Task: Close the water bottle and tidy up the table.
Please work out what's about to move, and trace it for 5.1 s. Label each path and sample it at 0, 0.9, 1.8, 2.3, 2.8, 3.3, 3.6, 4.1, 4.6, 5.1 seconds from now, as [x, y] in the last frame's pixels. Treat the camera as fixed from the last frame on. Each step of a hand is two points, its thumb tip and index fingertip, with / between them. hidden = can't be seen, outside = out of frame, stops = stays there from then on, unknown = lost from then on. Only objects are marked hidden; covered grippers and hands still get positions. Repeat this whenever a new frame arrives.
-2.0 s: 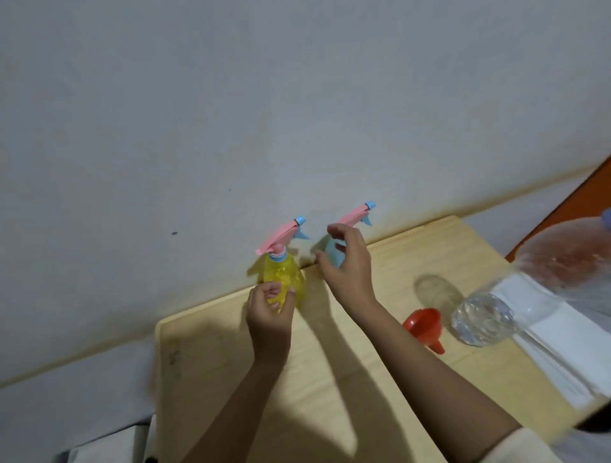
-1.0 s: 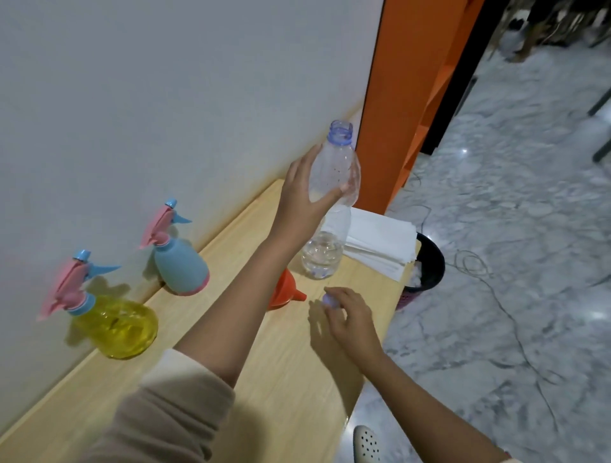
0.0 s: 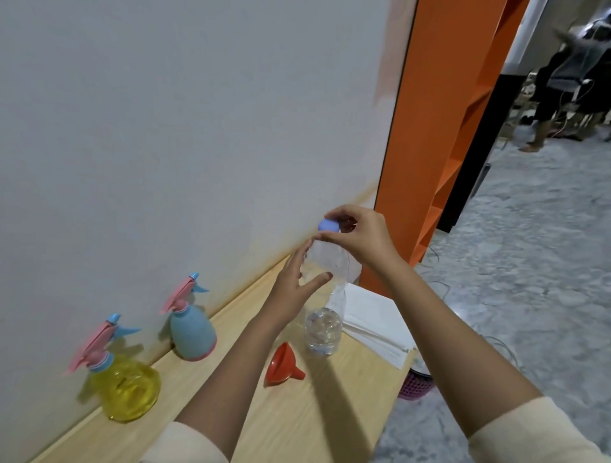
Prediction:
clear plastic water bottle: [327, 284] [327, 286] [327, 287] [319, 284] [275, 242] [256, 237] [254, 235] stops
blue bottle cap: [329, 227] [330, 231] [333, 233] [322, 228] [268, 187] [249, 187] stops
red funnel: [284, 367] [284, 367] [289, 360] [284, 364] [246, 314] [243, 307] stops
left hand: [331, 271]/[314, 236] [332, 274]/[314, 239] [310, 363]/[298, 319] [284, 367]/[290, 338] [259, 304]/[236, 303] [253, 299]/[237, 297] [254, 301]/[235, 296] [256, 303]/[227, 306] [265, 402]/[245, 403] [286, 426]/[258, 430]
right hand: [316, 231]/[322, 215] [328, 230]/[322, 228] [317, 297]/[342, 250] [310, 299]/[338, 246] [264, 254]/[288, 208] [244, 248]/[269, 209] [244, 246]/[271, 206] [261, 250]/[277, 211] [363, 301]/[358, 292] [370, 313]/[367, 301]

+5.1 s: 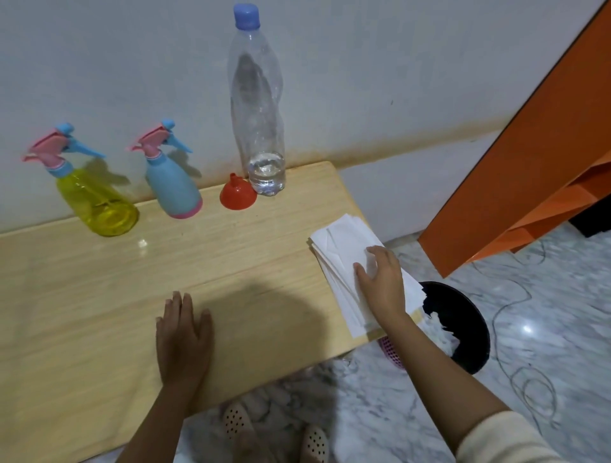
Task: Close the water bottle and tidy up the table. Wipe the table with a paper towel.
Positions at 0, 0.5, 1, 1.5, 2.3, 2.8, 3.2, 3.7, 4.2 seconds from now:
white paper towel sheet: hidden hidden [351, 245] [243, 308] [269, 256] [255, 234] [245, 235] [175, 260] [87, 266]
left hand: [205, 314]/[187, 302] [205, 312]/[188, 302] [204, 315]/[191, 306] [143, 328]/[132, 321] [143, 325]/[132, 315] [142, 325]/[131, 314] [142, 325]/[133, 313] [111, 351]/[91, 322] outside
right hand: [358, 264]/[366, 251] [363, 242]/[364, 237] [345, 193]/[346, 198] [230, 281]/[234, 287] [226, 258]/[243, 229] [213, 236]/[224, 211] [203, 239]/[220, 214] [133, 274]/[151, 243] [37, 288]/[53, 253]

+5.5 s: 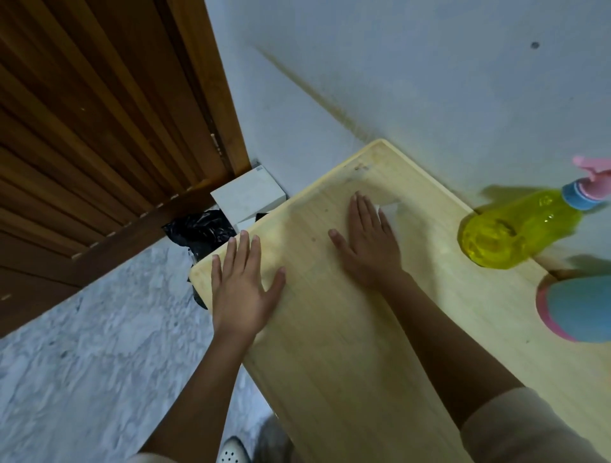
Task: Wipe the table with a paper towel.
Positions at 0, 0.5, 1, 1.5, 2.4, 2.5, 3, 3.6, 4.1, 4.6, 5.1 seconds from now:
white paper towel sheet: [381, 224] [362, 241] [353, 247] [346, 245] [352, 289] [367, 298] outside outside outside outside outside
left hand: [282, 265]/[253, 233] [280, 264]/[252, 233] [274, 271]/[252, 238] [266, 278]/[247, 245] [281, 284]/[258, 251] [293, 290]/[269, 256] [351, 353]/[332, 302] [290, 365]/[296, 320] [275, 379]/[283, 342] outside outside
right hand: [334, 230]/[356, 196] [309, 255]/[333, 213] [304, 266]/[321, 222] [316, 243]/[338, 213] [322, 320]/[323, 288] [339, 329]/[335, 296] outside/[501, 425] outside/[409, 458] outside outside outside

